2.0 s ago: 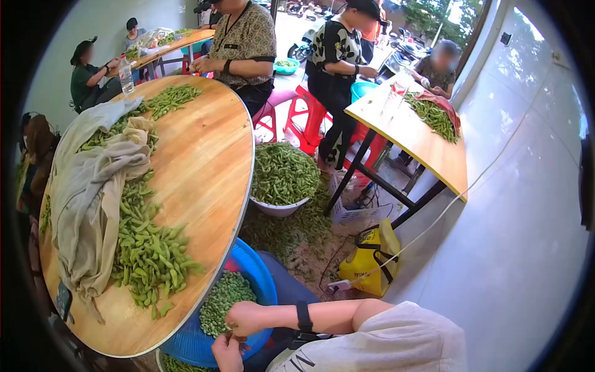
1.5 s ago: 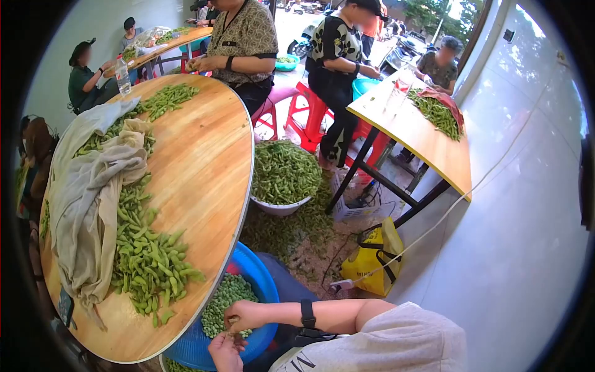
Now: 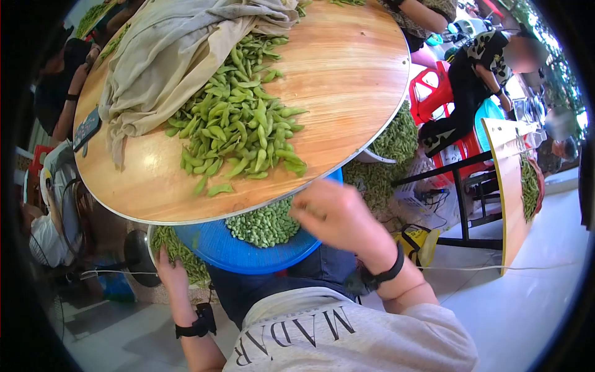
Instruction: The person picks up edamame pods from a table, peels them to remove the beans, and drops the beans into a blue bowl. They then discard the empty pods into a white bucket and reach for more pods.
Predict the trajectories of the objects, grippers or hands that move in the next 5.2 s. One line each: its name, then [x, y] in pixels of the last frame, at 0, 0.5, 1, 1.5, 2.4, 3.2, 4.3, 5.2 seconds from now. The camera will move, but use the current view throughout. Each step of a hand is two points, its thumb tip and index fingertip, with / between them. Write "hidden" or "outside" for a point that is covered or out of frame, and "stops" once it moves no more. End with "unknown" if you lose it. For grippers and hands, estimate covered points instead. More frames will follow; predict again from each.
small bunch of green edamame pods: [294, 166] [289, 159] [254, 248] [250, 253] [254, 254] [266, 244] [223, 264] [248, 259]
left hand: [168, 257]/[159, 243] [265, 226]/[255, 205] [258, 261]/[254, 249] [251, 265]/[248, 253] [244, 244]/[253, 247] [268, 250]/[261, 240] [221, 267]/[221, 263] [246, 261]/[243, 254]
right hand: [299, 212]/[302, 204] [296, 149]/[297, 142] [279, 232]/[274, 240] [252, 244]/[259, 261] [257, 243]/[263, 250] [275, 241]/[270, 236] [238, 221]/[235, 211] [253, 239]/[253, 243]

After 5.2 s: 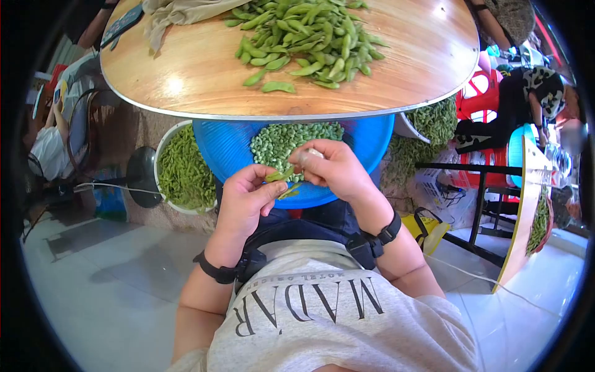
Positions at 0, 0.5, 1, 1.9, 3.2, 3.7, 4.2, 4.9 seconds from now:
small bunch of green edamame pods: [283, 180] [306, 177] [300, 177] [295, 168] [288, 170] [282, 165] [275, 153] [280, 167]
left hand: [281, 182]/[278, 174] [302, 187]/[299, 175] [292, 182]/[292, 172] [297, 166]/[297, 168] [295, 174]/[294, 181] [289, 165]/[289, 171] [277, 152]/[282, 157] [287, 177]/[286, 168]
right hand: [297, 157]/[294, 163] [321, 154]/[316, 180] [311, 154]/[310, 175] [309, 161]/[309, 167] [302, 180]/[303, 177] [315, 161]/[310, 151] [308, 157]/[311, 157] [301, 162]/[300, 175]

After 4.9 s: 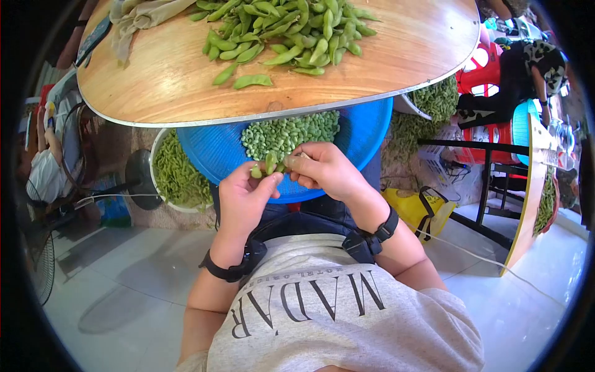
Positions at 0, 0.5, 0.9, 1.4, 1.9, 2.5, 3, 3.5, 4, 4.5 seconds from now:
small bunch of green edamame pods: [268, 166] [264, 165] [269, 173] [258, 168] [265, 168] [253, 161] [167, 174] hidden hidden hidden
left hand: [277, 176]/[275, 168] [267, 174]/[264, 164] [269, 181]/[266, 173] [266, 175]/[267, 175] [265, 171]/[268, 172] [263, 170]/[256, 154] [180, 172]/[172, 164] [245, 180]/[252, 174] [165, 185]/[160, 179] [331, 115]/[338, 97]
right hand: [290, 159]/[291, 172] [290, 151]/[284, 176] [282, 156]/[280, 180] [277, 180]/[287, 182] [285, 166]/[287, 167] [275, 164]/[279, 170] [291, 161]/[294, 158] [274, 171]/[273, 169] [361, 73]/[367, 66] [360, 113]/[355, 115]

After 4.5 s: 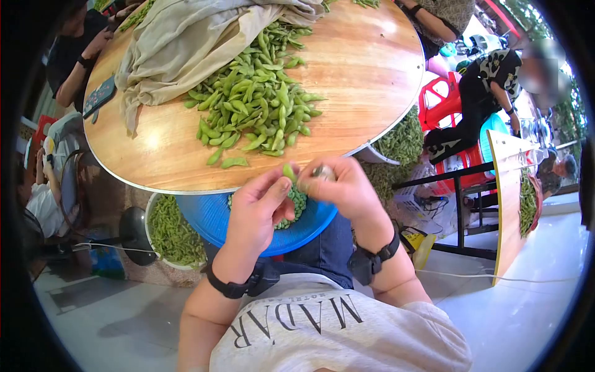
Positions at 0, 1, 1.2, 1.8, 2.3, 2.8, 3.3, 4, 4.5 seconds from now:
green edamame pod: [289, 173] [270, 218] [267, 223] [264, 226] [263, 224] [258, 219] [262, 228] [160, 240] hidden
short green edamame pod: [215, 156] [215, 156] [215, 156] [215, 156] [215, 156] [215, 156] [215, 156] [247, 178] [274, 195]
left hand: [286, 185]/[291, 171] [268, 225]/[267, 220] [264, 231]/[264, 223] [258, 231]/[258, 226] [256, 229]/[258, 225] [255, 223]/[258, 222] [256, 225]/[258, 228] [167, 226]/[164, 223] [280, 198]/[277, 185]
right hand: [304, 182]/[302, 183] [271, 204]/[275, 221] [268, 208]/[275, 231] [266, 214]/[268, 231] [266, 211]/[268, 229] [263, 215]/[268, 226] [265, 228]/[269, 218] [199, 148]/[204, 141] [304, 194]/[295, 201]

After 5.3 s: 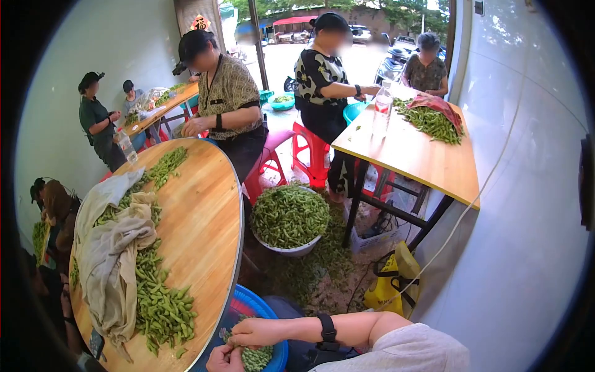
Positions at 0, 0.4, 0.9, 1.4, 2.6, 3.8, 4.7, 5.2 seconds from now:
short green edamame pod: [229, 342] [228, 350] [214, 362] outside hidden hidden hidden hidden
curved green edamame pod: [180, 352] [180, 352] [180, 352] [180, 352] hidden [190, 357] [209, 360] [207, 358]
left hand: [229, 346]/[223, 344] [227, 349]/[221, 347] [206, 363]/[210, 363] outside outside [177, 365]/[173, 355] [202, 371]/[195, 365] [199, 369]/[193, 362]
right hand: [230, 339]/[244, 346] [226, 344]/[240, 350] [212, 361]/[221, 364] outside [173, 346]/[168, 345] [187, 356]/[191, 359] [188, 361]/[200, 367] [190, 359]/[201, 366]

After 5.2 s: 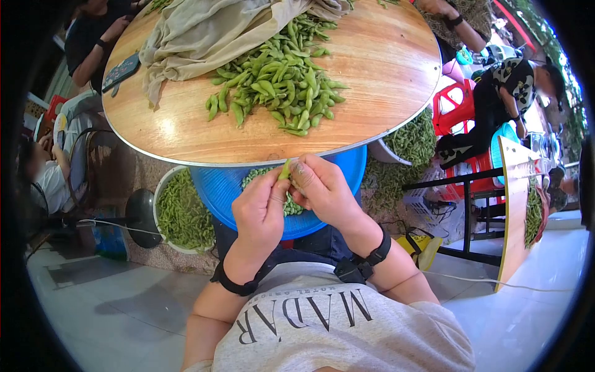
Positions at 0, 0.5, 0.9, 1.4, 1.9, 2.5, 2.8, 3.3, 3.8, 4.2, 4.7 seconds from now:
curved green edamame pod: [284, 172] [283, 188] [280, 207] [278, 201] hidden hidden hidden hidden hidden hidden hidden
green edamame pod: hidden hidden hidden hidden [318, 119] [305, 164] [296, 180] [285, 195] [277, 202] [284, 208] [245, 190]
left hand: [284, 183]/[285, 169] [274, 185]/[277, 194] [278, 195]/[282, 208] [272, 201]/[271, 207] [189, 202]/[185, 191] [298, 168]/[302, 161] [291, 188]/[291, 178] [280, 202]/[278, 194] [269, 193]/[272, 196] [279, 197]/[283, 201] [241, 196]/[242, 192]
right hand: [295, 164]/[294, 183] [286, 193]/[299, 185] [284, 211]/[290, 199] [288, 200]/[283, 189] [324, 119]/[322, 110] [319, 149]/[310, 155] [307, 162]/[296, 190] [289, 183]/[287, 202] [281, 201]/[294, 204] [291, 208]/[296, 198] [307, 192]/[304, 185]

